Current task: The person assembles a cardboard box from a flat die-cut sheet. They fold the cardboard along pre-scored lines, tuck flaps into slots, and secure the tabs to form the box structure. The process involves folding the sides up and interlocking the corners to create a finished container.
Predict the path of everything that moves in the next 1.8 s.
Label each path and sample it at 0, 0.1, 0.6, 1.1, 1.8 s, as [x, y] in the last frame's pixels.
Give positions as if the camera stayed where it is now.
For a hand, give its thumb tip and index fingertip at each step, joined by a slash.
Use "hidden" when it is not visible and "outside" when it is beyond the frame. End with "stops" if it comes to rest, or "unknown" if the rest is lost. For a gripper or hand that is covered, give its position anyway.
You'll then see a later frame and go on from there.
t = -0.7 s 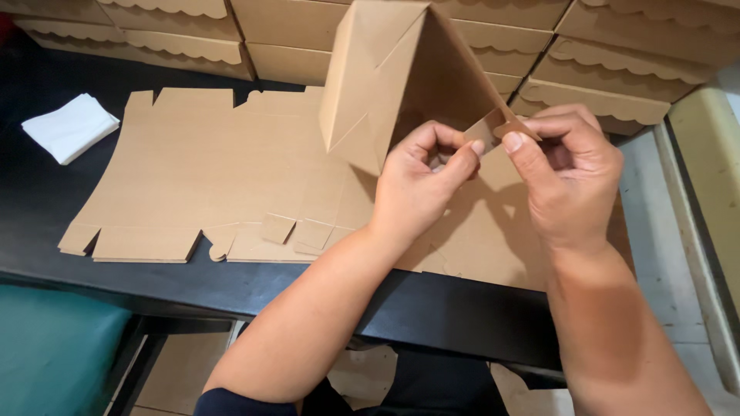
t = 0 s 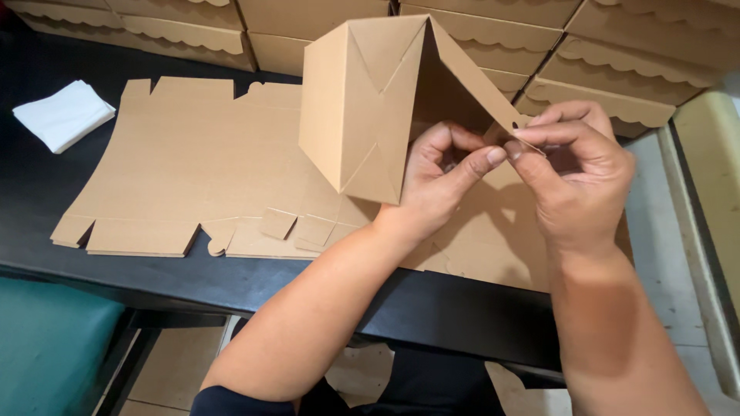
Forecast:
brown cardboard box: [391, 104] [392, 109] [394, 102] [381, 124] [380, 124]
right hand: [512, 149]/[522, 141] [513, 151]/[524, 142] [531, 148]/[521, 142] [529, 147]/[529, 139] [522, 135]/[519, 136]

